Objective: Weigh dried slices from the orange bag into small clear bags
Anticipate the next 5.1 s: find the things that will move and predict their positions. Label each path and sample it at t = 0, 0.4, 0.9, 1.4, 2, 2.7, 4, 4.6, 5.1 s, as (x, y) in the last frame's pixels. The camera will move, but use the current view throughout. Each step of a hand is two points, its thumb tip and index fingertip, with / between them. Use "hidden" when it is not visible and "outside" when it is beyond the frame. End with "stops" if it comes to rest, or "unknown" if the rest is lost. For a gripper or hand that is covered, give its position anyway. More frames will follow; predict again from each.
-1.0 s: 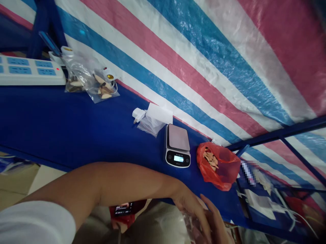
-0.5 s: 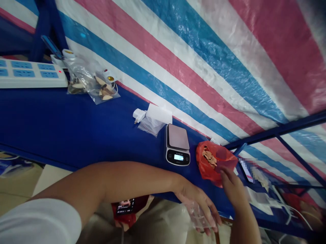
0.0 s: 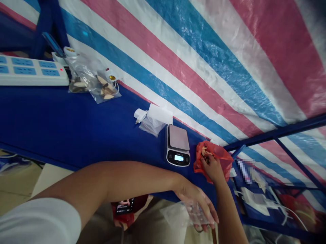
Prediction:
small clear zip bag: (187, 214) (187, 215) (187, 215) (188, 214) (189, 215) (190, 215) (193, 206) stops
handful of dried slices: hidden hidden hidden hidden hidden (202, 163) (216, 186) (219, 182) (219, 183)
left hand: (213, 227)/(217, 224) (214, 225)/(216, 222) (214, 226)/(215, 221) (214, 226)/(215, 223) (214, 227)/(215, 224) (214, 228)/(215, 223) (213, 213)/(214, 205) (212, 212)/(212, 205) (215, 211)/(214, 204)
right hand: (203, 158)/(204, 155) (206, 160)/(205, 160) (203, 161)/(203, 161) (201, 161)/(200, 159) (200, 161)/(200, 159) (198, 165)/(196, 161) (207, 186)/(205, 189) (209, 184)/(212, 193) (210, 186)/(210, 197)

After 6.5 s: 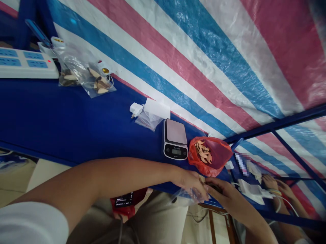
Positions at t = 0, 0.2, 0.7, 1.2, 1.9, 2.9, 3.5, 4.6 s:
handful of dried slices: (203, 180) (204, 179) (220, 185) (215, 178) (210, 176) hidden hidden hidden
right hand: (203, 189)/(198, 187) (205, 188)/(198, 185) (209, 183)/(209, 192) (208, 176)/(208, 184) (203, 174)/(200, 177) (201, 148)/(207, 145) (204, 153)/(203, 149) (210, 155)/(209, 157)

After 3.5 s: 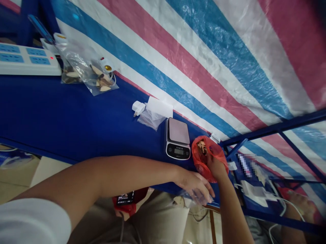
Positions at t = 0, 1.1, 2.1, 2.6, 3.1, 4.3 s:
small clear zip bag: (191, 199) (191, 198) (194, 194) (194, 190) (208, 182) (187, 138)
left hand: (213, 206)/(213, 199) (205, 208)/(214, 196) (205, 194)/(218, 191) (211, 189)/(212, 194) (193, 185)/(200, 176) (179, 114)/(166, 118)
right hand: (206, 154)/(205, 149) (214, 156)/(212, 158) (213, 190)/(206, 186) (214, 189)/(209, 188) (229, 182)/(225, 181) (203, 159)/(202, 157)

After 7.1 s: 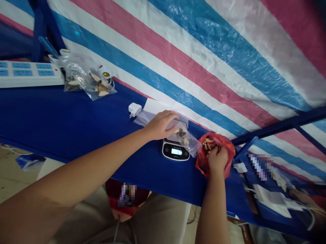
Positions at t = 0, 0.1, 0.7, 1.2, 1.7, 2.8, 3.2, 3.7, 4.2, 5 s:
small clear zip bag: (184, 138) (184, 138) (184, 137) (184, 137) (184, 136) (183, 137) (184, 135) (182, 130) stops
few dried slices: hidden hidden (218, 149) (220, 154) (216, 154) (206, 154) (201, 144) hidden hidden (210, 143)
left hand: (177, 126)/(180, 121) (176, 126)/(180, 121) (174, 125)/(176, 122) (174, 125)/(176, 122) (174, 125)/(176, 123) (175, 128)/(176, 128) (174, 127)/(176, 127) (171, 120)/(172, 119) (166, 111)/(158, 114) (166, 114)/(154, 119)
right hand: (215, 147)/(213, 144) (216, 149)/(213, 145) (218, 147)/(215, 144) (218, 150)/(215, 148) (217, 147)/(214, 149) (198, 153)/(200, 154) (193, 140)/(193, 141) (201, 133)/(199, 140) (205, 135)/(206, 145) (207, 139)/(208, 137)

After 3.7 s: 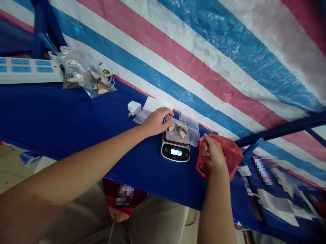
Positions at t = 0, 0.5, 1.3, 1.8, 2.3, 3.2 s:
few dried slices: hidden hidden (211, 144) (207, 140) (203, 139) (202, 138)
left hand: (171, 119)/(172, 119) (166, 111)/(157, 113) (166, 113)/(153, 118) (165, 115)/(154, 119) stops
right hand: (203, 134)/(201, 141) (206, 137)/(208, 146) (209, 141)/(210, 138) (205, 139)/(204, 136) (205, 138)/(203, 137) (202, 141)/(205, 136)

